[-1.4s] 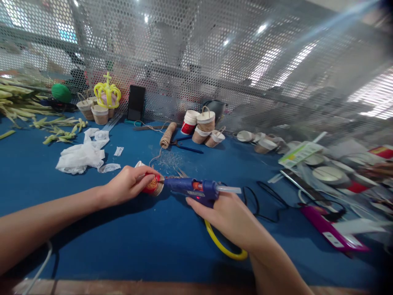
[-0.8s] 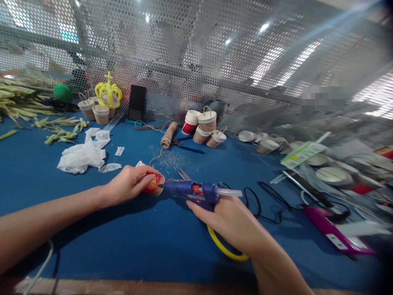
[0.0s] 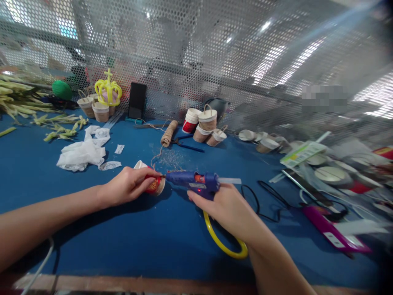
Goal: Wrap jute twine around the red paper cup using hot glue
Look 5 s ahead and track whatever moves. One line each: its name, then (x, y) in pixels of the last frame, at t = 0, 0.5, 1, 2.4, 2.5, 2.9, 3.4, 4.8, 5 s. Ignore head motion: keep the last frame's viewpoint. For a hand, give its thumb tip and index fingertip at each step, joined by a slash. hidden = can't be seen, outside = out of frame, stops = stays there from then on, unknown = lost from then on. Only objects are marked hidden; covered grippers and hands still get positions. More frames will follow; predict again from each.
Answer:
left hand: (152, 180)/(162, 175) (152, 185)/(161, 181) (152, 183)/(161, 180) (153, 189)/(160, 188) (153, 189)/(160, 188) (153, 187)/(160, 185) (152, 183)/(160, 180) (152, 186)/(159, 185) (152, 179)/(161, 177)
right hand: (190, 190)/(197, 202) (191, 190)/(201, 205) (192, 190)/(190, 195) (191, 187)/(194, 196) (191, 187)/(194, 196) (193, 188)/(193, 193) (192, 189)/(197, 198) (192, 188)/(196, 196) (192, 192)/(196, 200)

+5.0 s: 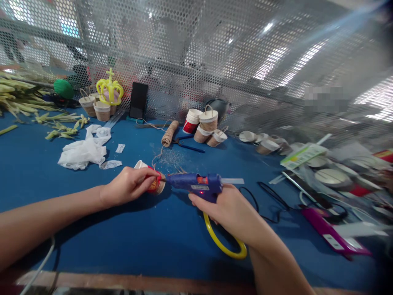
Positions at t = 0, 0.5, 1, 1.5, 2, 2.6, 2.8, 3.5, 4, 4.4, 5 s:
red paper cup: (154, 182) (153, 177) (154, 178) (154, 182) (156, 187) (157, 194) (157, 193) (159, 191) (149, 173) stops
blue hot glue gun: (201, 184) (211, 170) (210, 159) (211, 166) stops
jute twine strand: (154, 161) (154, 161) (154, 161) (161, 161) (170, 174) (170, 177) (169, 177) (167, 173) (158, 154) stops
left hand: (153, 179)/(161, 176) (152, 176)/(159, 173) (154, 187)/(160, 182) (155, 194)/(162, 190) (153, 182)/(163, 176) (153, 190)/(166, 182) (152, 190)/(166, 181) (152, 186)/(164, 175) (149, 162)/(153, 155) (151, 167)/(154, 157) (150, 169)/(155, 158)
right hand: (193, 192)/(196, 200) (199, 181)/(210, 194) (206, 160)/(212, 170) (164, 162)/(154, 172) (174, 163)/(171, 165) (169, 168)/(168, 171) (168, 169)/(167, 173) (167, 169)/(165, 177) (157, 179)/(159, 178) (160, 180)/(162, 182) (160, 180)/(163, 183)

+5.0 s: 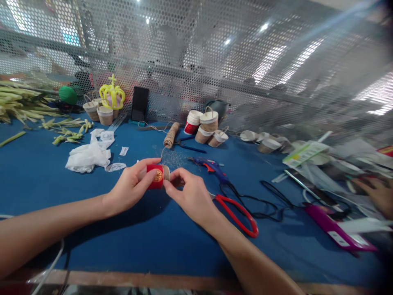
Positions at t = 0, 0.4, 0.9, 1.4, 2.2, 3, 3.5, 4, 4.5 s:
red paper cup: (156, 176) (161, 173) (159, 181) (163, 192) (155, 180) (155, 181) stops
blue hot glue gun: (211, 166) (211, 166) (211, 166) (211, 166) (211, 166) (211, 171) (200, 181) (199, 186) (201, 183)
jute twine strand: (162, 156) (170, 167) (171, 170) (165, 166) (156, 157) stops
left hand: (155, 171)/(159, 160) (158, 182)/(165, 161) (161, 176)/(167, 166) (163, 190)/(172, 183) (158, 174)/(161, 172) (157, 171)/(161, 173) (157, 171)/(161, 173) (157, 171)/(161, 173) (156, 175)/(162, 173)
right hand: (165, 181)/(168, 184) (174, 169)/(175, 175) (176, 167)/(172, 171) (173, 167)/(161, 172) (212, 173)/(220, 177) (197, 183)/(202, 190) (190, 190)/(202, 202) (192, 194)/(193, 197) (192, 190)/(200, 199)

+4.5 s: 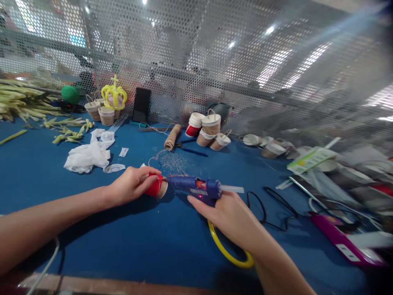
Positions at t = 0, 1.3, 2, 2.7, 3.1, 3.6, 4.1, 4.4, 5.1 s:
blue hot glue gun: (200, 188) (200, 181) (203, 187) (202, 193) (203, 184) (204, 184) (203, 193) (215, 177) (216, 162)
left hand: (154, 177)/(161, 176) (154, 184)/(162, 179) (154, 181)/(161, 177) (155, 179)/(161, 175) (155, 185)/(163, 180) (155, 185)/(163, 180) (155, 180)/(162, 177) (154, 180)/(162, 175) (154, 184)/(163, 178)
right hand: (191, 195)/(199, 205) (194, 190)/(195, 197) (195, 194)/(197, 203) (193, 200)/(205, 213) (195, 192)/(203, 203) (195, 192)/(201, 201) (193, 203)/(205, 214) (201, 191)/(217, 205) (209, 164)/(209, 171)

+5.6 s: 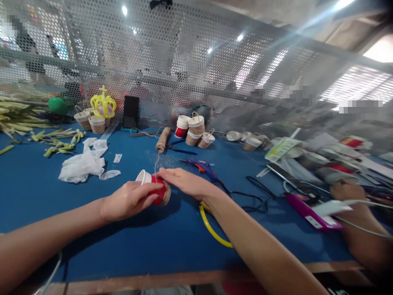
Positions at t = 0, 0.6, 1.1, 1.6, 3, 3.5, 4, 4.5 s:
red paper cup: (155, 188) (156, 193) (157, 198) (158, 197) (148, 180) (146, 178) (152, 178) (150, 186)
jute twine strand: (157, 170) (169, 178) (168, 181) (168, 183) (155, 161) stops
left hand: (154, 195)/(162, 188) (153, 187)/(159, 179) (155, 193)/(162, 188) (154, 196)/(161, 193) (147, 170)/(151, 168) (146, 162)/(151, 158) (152, 176)/(157, 167) (151, 175)/(154, 176)
right hand: (160, 168)/(155, 179) (168, 166)/(168, 172) (166, 170)/(167, 176) (164, 173)/(165, 179) (159, 181)/(158, 172) (158, 190)/(158, 168) (160, 183)/(161, 168) (162, 182)/(162, 172)

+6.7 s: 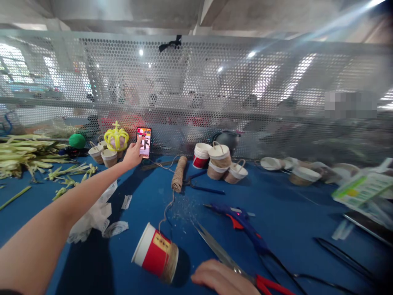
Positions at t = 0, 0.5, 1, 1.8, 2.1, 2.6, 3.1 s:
blue hot glue gun: (238, 218) (238, 218) (238, 218) (238, 218) (235, 218) (234, 207) (225, 224)
left hand: (140, 154)/(142, 136) (142, 143)/(143, 126) (142, 167)/(140, 162) (158, 288)/(160, 261) (165, 252)/(158, 260) (165, 258)/(160, 263) (163, 252)/(159, 258)

